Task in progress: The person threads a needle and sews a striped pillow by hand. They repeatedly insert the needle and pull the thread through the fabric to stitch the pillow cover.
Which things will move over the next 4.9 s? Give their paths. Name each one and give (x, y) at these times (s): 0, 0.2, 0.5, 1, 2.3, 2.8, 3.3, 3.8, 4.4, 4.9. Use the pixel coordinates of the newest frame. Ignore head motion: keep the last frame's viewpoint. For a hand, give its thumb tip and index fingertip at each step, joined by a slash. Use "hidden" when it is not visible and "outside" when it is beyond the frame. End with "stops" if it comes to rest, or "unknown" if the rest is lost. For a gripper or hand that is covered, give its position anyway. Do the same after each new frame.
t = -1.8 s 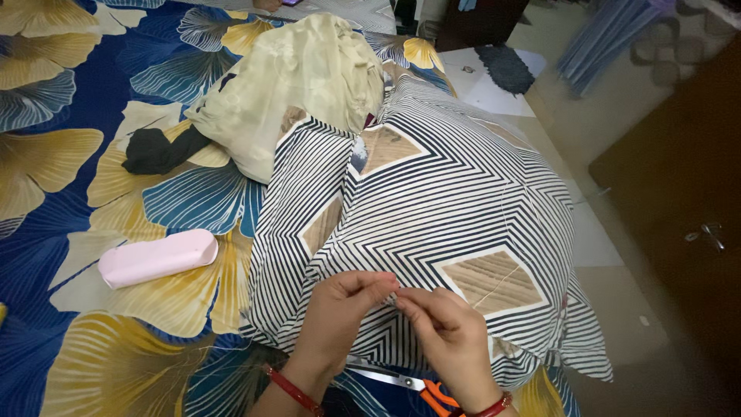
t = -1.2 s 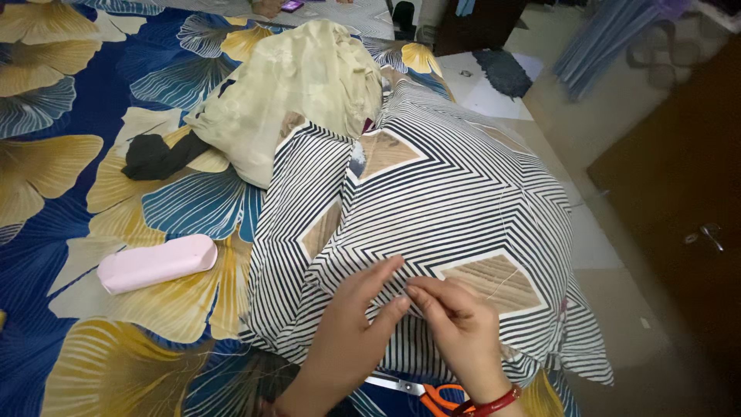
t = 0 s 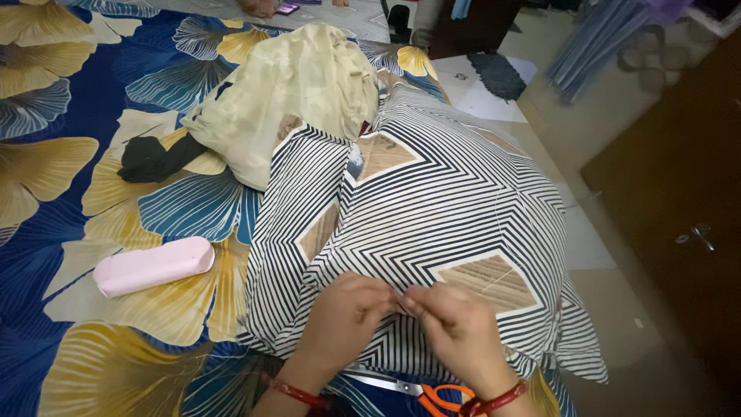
sewing needle with white thread: (398, 297) (411, 298) (398, 294) (393, 303) (398, 294) (397, 296) (408, 296) (408, 294) (410, 278) (395, 308)
left hand: (393, 305)/(396, 300) (406, 316)/(407, 310) (387, 298)/(397, 288) (400, 314)/(390, 311) (390, 291)/(379, 290) (388, 286)/(391, 286) (394, 294)/(386, 292) (400, 295)/(377, 305) (383, 282)/(385, 273) (375, 285)/(377, 278)
right hand: (411, 305)/(408, 296) (414, 292)/(413, 283) (403, 309)/(400, 298) (405, 306)/(401, 297) (413, 302)/(411, 295) (401, 311)/(399, 306) (421, 301)/(420, 295) (422, 300)/(421, 294) (431, 289)/(429, 280) (418, 331)/(402, 331)

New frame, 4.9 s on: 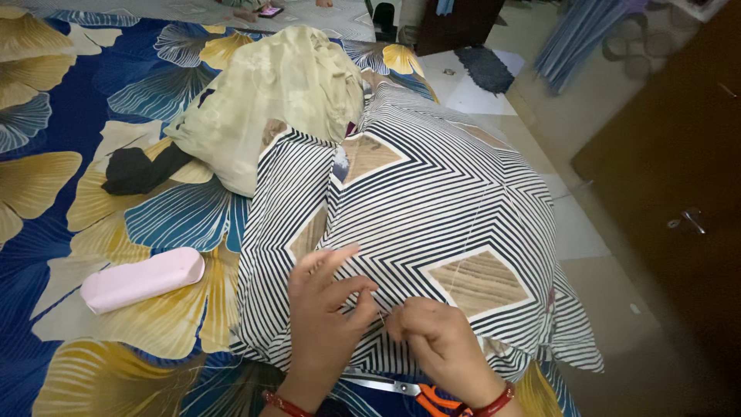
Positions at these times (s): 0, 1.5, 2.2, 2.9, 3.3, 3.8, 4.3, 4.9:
sewing needle with white thread: (383, 313) (543, 245) (548, 196) (468, 316) (427, 376) (464, 321) (467, 320) (546, 303)
left hand: (363, 290)/(364, 282) (82, 270)/(95, 270) (284, 275)/(243, 251) (382, 334)/(373, 335) (433, 374)/(430, 373) (467, 352)/(445, 303) (451, 346)/(443, 344) (434, 317)/(425, 309)
right hand: (408, 335)/(392, 336) (546, 246)/(544, 243) (565, 187)/(561, 186) (486, 331)/(476, 312) (426, 382)/(413, 367) (477, 332)/(468, 322) (472, 318)/(471, 300) (542, 293)/(542, 287)

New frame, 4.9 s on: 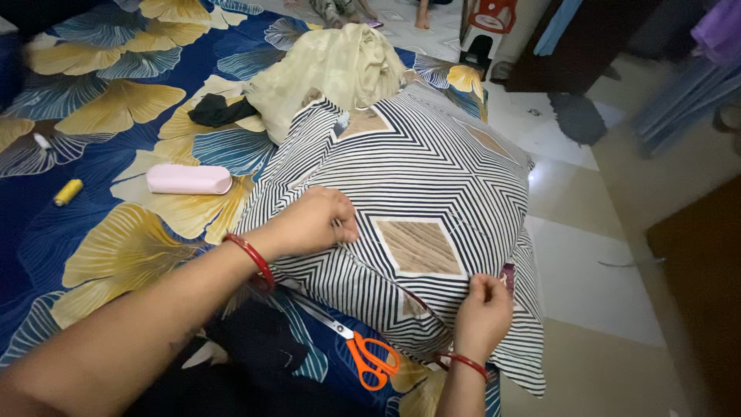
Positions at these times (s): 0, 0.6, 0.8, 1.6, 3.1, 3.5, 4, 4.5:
sewing needle with white thread: (469, 278) (438, 269) (464, 273) (400, 262) (410, 271) (411, 268) (403, 290) (404, 280)
left hand: (356, 241)/(354, 236) (391, 250)/(386, 245) (380, 241)/(375, 238) (391, 263)/(385, 259) (405, 268)/(402, 266) (404, 264)/(400, 262) (404, 271)/(400, 268) (396, 254)/(395, 261)
right hand: (480, 281)/(483, 276) (451, 264)/(438, 266) (484, 268)/(470, 271) (415, 272)/(421, 247) (421, 272)/(411, 271) (416, 275)/(404, 274) (422, 291)/(420, 320) (422, 277)/(405, 291)

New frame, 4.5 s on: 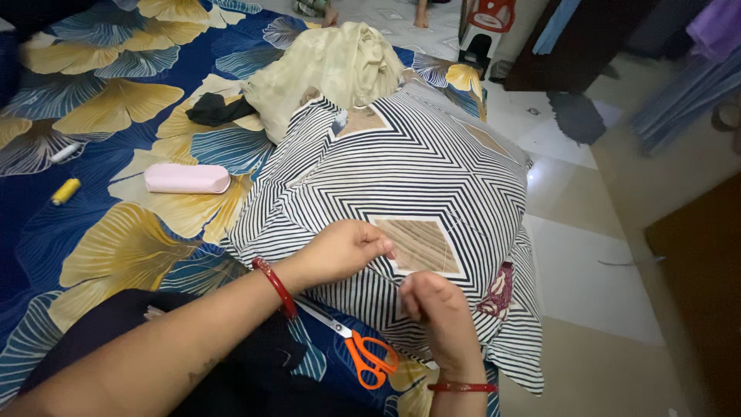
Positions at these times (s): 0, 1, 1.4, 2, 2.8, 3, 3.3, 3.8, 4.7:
sewing needle with white thread: (401, 276) (406, 269) (404, 260) (406, 263) (421, 266) (421, 260) (416, 268) (397, 265) (414, 271)
left hand: (392, 251)/(391, 258) (402, 278)/(395, 268) (403, 265)/(399, 260) (402, 264)/(403, 275) (417, 262)/(422, 268) (419, 262)/(427, 274) (415, 264)/(411, 277) (410, 238)/(407, 247) (406, 269)/(398, 262)
right hand: (419, 273)/(402, 287) (407, 275)/(395, 276) (407, 267)/(406, 264) (411, 272)/(411, 264) (439, 264)/(418, 252) (432, 266)/(422, 255) (417, 269)/(423, 269) (398, 272)/(405, 248) (436, 264)/(423, 273)

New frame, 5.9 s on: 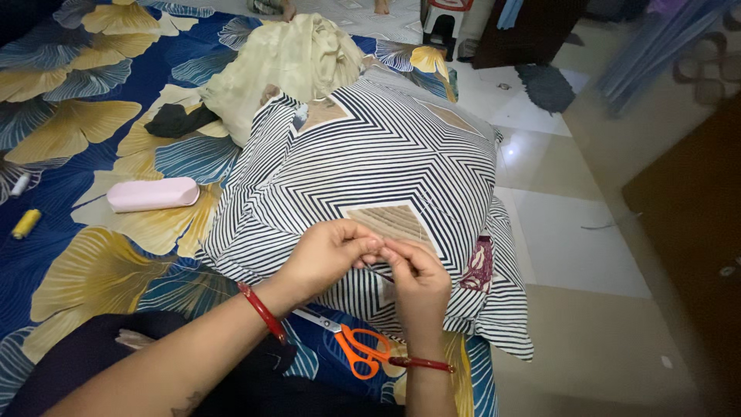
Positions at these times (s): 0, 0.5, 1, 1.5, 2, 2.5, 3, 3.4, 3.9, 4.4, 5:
sewing needle with white thread: (383, 244) (376, 248) (393, 246) (384, 243) (379, 255) (436, 255) (327, 253) (311, 247) (290, 250) (297, 252) (292, 257)
left hand: (375, 239)/(379, 245) (380, 231)/(364, 239) (374, 242)/(370, 238) (375, 236)/(366, 241) (364, 240)/(367, 241) (319, 204)/(319, 211) (318, 246)/(318, 251) (292, 235)/(298, 241) (281, 239)/(293, 239) (278, 255)/(289, 249) (276, 253)/(290, 257)
right hand: (386, 252)/(387, 240) (374, 258)/(374, 251) (401, 248)/(405, 242) (388, 252)/(388, 241) (398, 261)/(391, 253) (455, 263)/(441, 258) (394, 260)/(406, 233) (323, 268)/(320, 266) (292, 265)/(293, 266) (299, 262)/(307, 257) (286, 264)/(291, 251)

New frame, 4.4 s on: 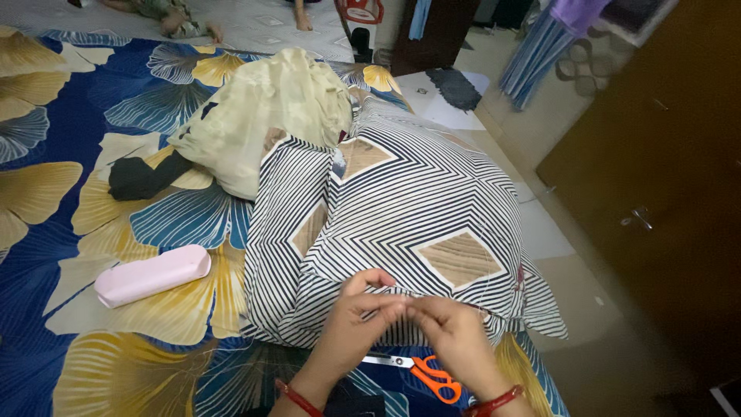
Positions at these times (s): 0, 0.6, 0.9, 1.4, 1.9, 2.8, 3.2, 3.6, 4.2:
sewing needle with white thread: (409, 305) (407, 310) (410, 319) (412, 329) (405, 324) (404, 298) (400, 309) (397, 289) (403, 294)
left hand: (400, 314)/(406, 305) (393, 311)/(402, 311) (393, 323)/(400, 320) (398, 335)/(402, 331) (397, 327)/(397, 324) (392, 305)/(388, 302) (392, 304)/(392, 304) (379, 288)/(379, 298) (390, 299)/(390, 297)
right hand: (411, 313)/(409, 305) (403, 319)/(401, 305) (404, 328)/(403, 317) (409, 339)/(413, 333) (408, 329)/(412, 330) (416, 301)/(414, 297) (402, 318)/(401, 312) (415, 296)/(414, 291) (419, 294)/(416, 289)

